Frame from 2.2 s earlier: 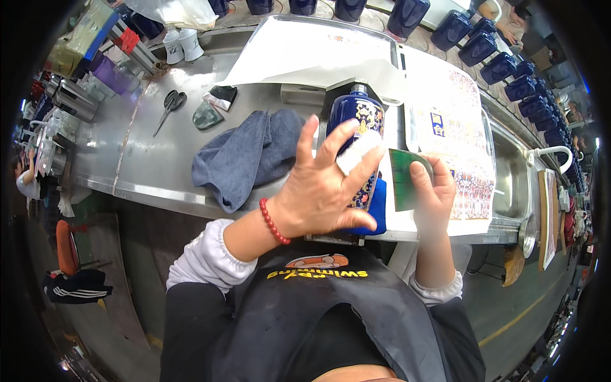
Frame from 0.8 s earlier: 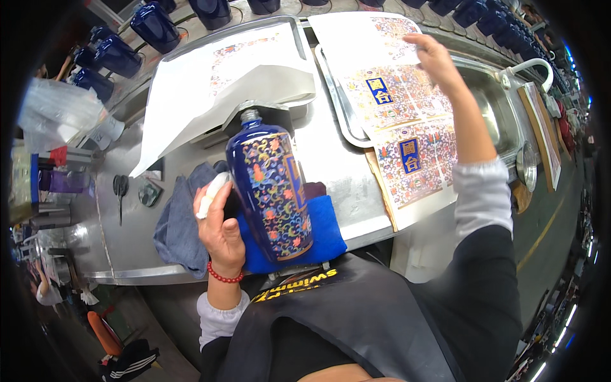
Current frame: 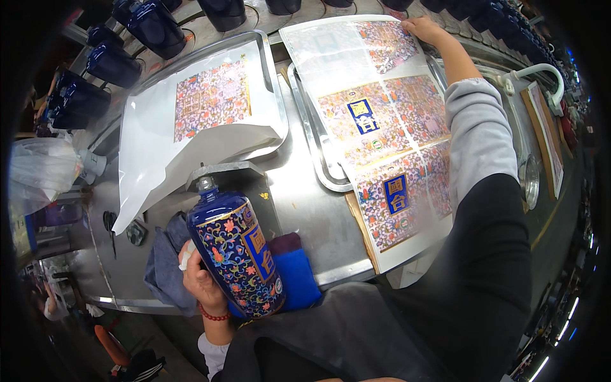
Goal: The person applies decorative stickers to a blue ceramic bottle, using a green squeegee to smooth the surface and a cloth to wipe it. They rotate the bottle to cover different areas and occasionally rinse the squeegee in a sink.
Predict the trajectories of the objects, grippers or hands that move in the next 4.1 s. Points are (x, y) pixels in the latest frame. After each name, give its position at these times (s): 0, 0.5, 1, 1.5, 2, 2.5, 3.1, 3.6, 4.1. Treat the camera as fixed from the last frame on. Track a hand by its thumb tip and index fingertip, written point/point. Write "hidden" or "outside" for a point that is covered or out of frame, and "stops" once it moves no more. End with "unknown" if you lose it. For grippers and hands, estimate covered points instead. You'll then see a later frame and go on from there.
blue ceramic bottle: (236, 250) (234, 251) (234, 250) (230, 250) (213, 248) (206, 248) stops
floral decal with gold characters: (388, 44) (391, 42) (401, 36) (444, 37) (484, 103) (476, 120) (482, 109) stops
left hand: (198, 272)/(208, 243) (200, 267)/(211, 243) (200, 264)/(209, 243) (197, 262)/(209, 239) (185, 246)/(205, 225) (179, 249)/(196, 226) (180, 251)/(198, 226) (179, 255)/(197, 230) (184, 249)/(203, 229)
right hand: (402, 23)/(406, 21) (401, 23)/(411, 24) (426, 21)/(428, 23) (468, 33)/(472, 35) (491, 110)/(493, 107) (470, 137)/(472, 130) (472, 120)/(472, 115) (476, 124)/(476, 118) (478, 120)/(477, 116)

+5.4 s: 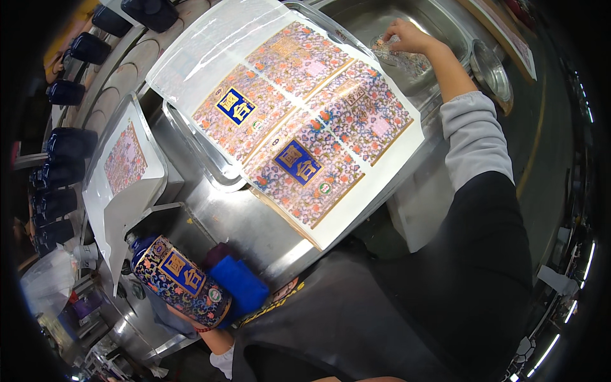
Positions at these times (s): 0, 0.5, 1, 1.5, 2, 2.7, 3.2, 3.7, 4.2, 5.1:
blue ceramic bottle: (180, 281) (178, 282) (179, 282) (179, 281) (180, 278) (180, 278) (180, 278) (180, 278) (179, 278) (191, 273)
floral decal with gold characters: (401, 57) (388, 55) (384, 48) (390, 50) (403, 64) (377, 45) (377, 43) (381, 48) (386, 45) (410, 60)
right hand: (393, 48)/(387, 40) (390, 58)/(384, 52) (401, 63)/(397, 57) (407, 48)/(406, 45) (378, 40)/(384, 44) (378, 64)/(369, 49) (385, 57)/(382, 48) (389, 62)/(387, 53) (398, 55)/(394, 50) (417, 58)/(422, 56)

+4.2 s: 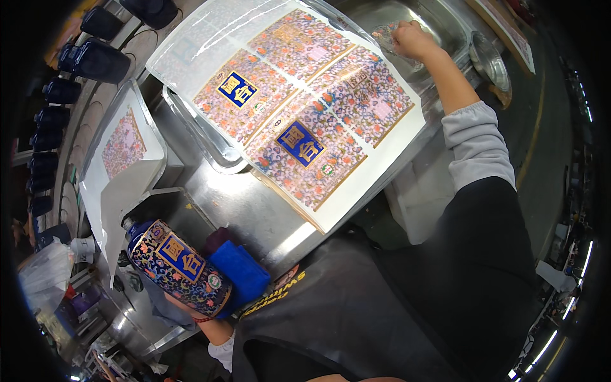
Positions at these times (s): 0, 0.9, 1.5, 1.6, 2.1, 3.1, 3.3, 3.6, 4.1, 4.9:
blue ceramic bottle: (178, 268) (189, 263) (192, 244) (191, 246) (172, 276) (167, 277) (171, 270) (169, 273) (187, 255) (171, 275)
floral decal with gold characters: (386, 35) (409, 52) (415, 38) (412, 33) (404, 22) (412, 31) (413, 30) (414, 33) (416, 36) (421, 38)
left hand: (165, 279)/(172, 255) (169, 273)/(178, 252) (235, 287)/(183, 272) (236, 290)/(182, 273) (205, 301)/(139, 255) (189, 292)/(141, 247) (204, 274)/(159, 227) (186, 274)/(145, 234) (243, 292)/(172, 274) (175, 299)/(128, 253)
right hand: (398, 45)/(394, 40) (417, 49)/(421, 48) (412, 21)/(417, 20) (412, 12)/(416, 10) (412, 9)/(415, 6) (423, 21)/(426, 18) (424, 22)/(428, 19) (426, 26)/(428, 23) (425, 25)/(429, 23) (431, 27)/(435, 25)

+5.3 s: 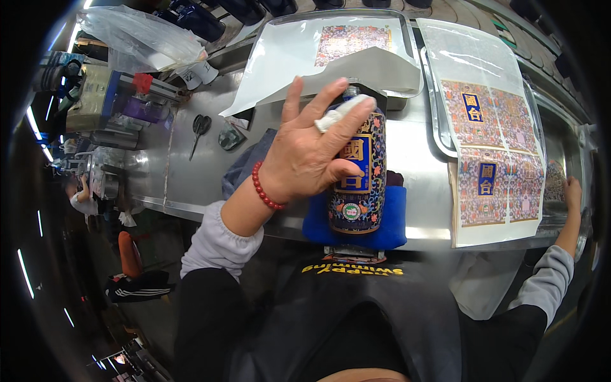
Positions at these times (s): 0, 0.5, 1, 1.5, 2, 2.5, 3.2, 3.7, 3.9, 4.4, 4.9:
floral decal with gold characters: (555, 181) (559, 173) (560, 162) (555, 165) (556, 112) (424, 211) (415, 238) (421, 245) (404, 247) (411, 230) (412, 220)
green squeegee: hidden hidden hidden hidden hidden (552, 105) (530, 138) (553, 138) (551, 138) (549, 148) (541, 150)
left hand: (363, 178)/(366, 102) (336, 229)/(311, 150) (350, 226)/(322, 165) (361, 223)/(333, 163) (368, 226)/(360, 166) (376, 257)/(403, 75) (420, 243)/(447, 180) (435, 203)/(446, 204) (436, 199)/(433, 201) (403, 215)/(411, 187) (379, 203)/(405, 164)
right hand: (566, 179)/(569, 181) (571, 165)/(575, 168) (566, 158)/(566, 160) (557, 157)/(562, 157) (574, 102)/(579, 105) (510, 182)/(541, 185) (456, 197)/(488, 196) (483, 181)/(519, 195) (478, 186)/(518, 200) (474, 198)/(516, 209) (466, 193)/(509, 200)

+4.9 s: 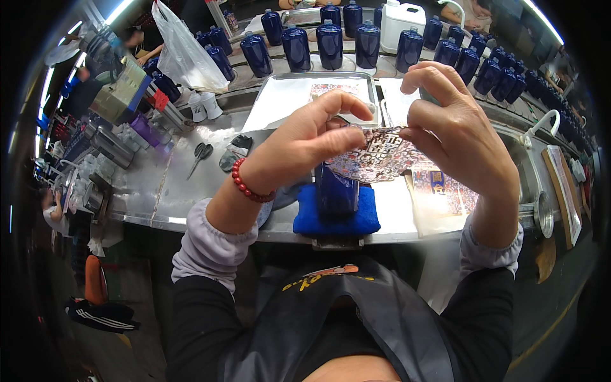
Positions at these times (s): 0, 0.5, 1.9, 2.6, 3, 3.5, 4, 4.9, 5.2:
floral decal with gold characters: (376, 155) (370, 159) (363, 173) (347, 178) (332, 189) (336, 180) (336, 172) (335, 165) (340, 169)
green squeegee: (428, 97) (430, 92) (433, 114) (413, 127) (411, 155) hidden hidden hidden hidden
left hand: (357, 129)/(366, 122) (354, 129)/(371, 125) (345, 157)/(357, 129) (335, 164)/(332, 161) (318, 165)/(319, 163) (313, 146)/(312, 150) (310, 139)/(312, 142) (324, 184)/(312, 143) (341, 227)/(322, 172)
right hand: (400, 132)/(423, 127) (401, 123)/(423, 120) (396, 143)/(414, 141) (389, 158)/(399, 153) (382, 164)/(381, 157) (365, 152)/(376, 159) (356, 137)/(367, 147) (363, 153)/(369, 157) (368, 153)/(373, 159)

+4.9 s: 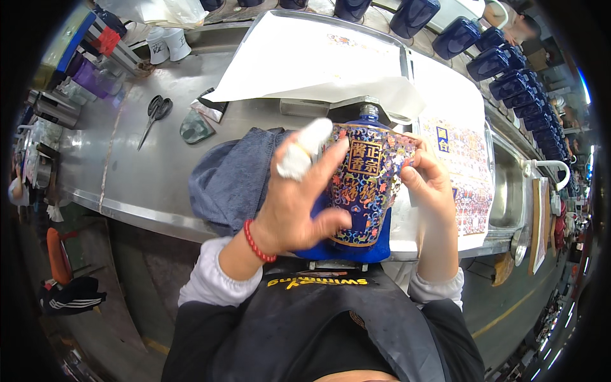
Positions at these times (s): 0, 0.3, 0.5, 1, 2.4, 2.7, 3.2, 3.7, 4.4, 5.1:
blue ceramic bottle: (359, 178) (361, 179) (363, 178) (361, 178) (365, 177) stops
floral decal with gold characters: (363, 181) (365, 183) (368, 180) (362, 181) (369, 184) (368, 184) (386, 181) (383, 182) (381, 179) (386, 180)
left hand: (351, 220)/(337, 143) (351, 256)/(341, 186) (351, 255)/(354, 201) (346, 222)/(346, 163) (363, 201)/(336, 132) (349, 263)/(321, 171) (355, 247)/(341, 195) (338, 183)/(356, 134) (337, 172)/(343, 120) (357, 230)/(332, 143)
right hand: (399, 170)/(402, 173) (407, 172)/(408, 179) (412, 174)/(404, 182) (408, 175)/(394, 166) (403, 173)/(405, 166) (417, 168)/(415, 161) (419, 169)/(422, 167) (417, 171)/(422, 168) (418, 171)/(424, 166) (416, 174)/(402, 158)

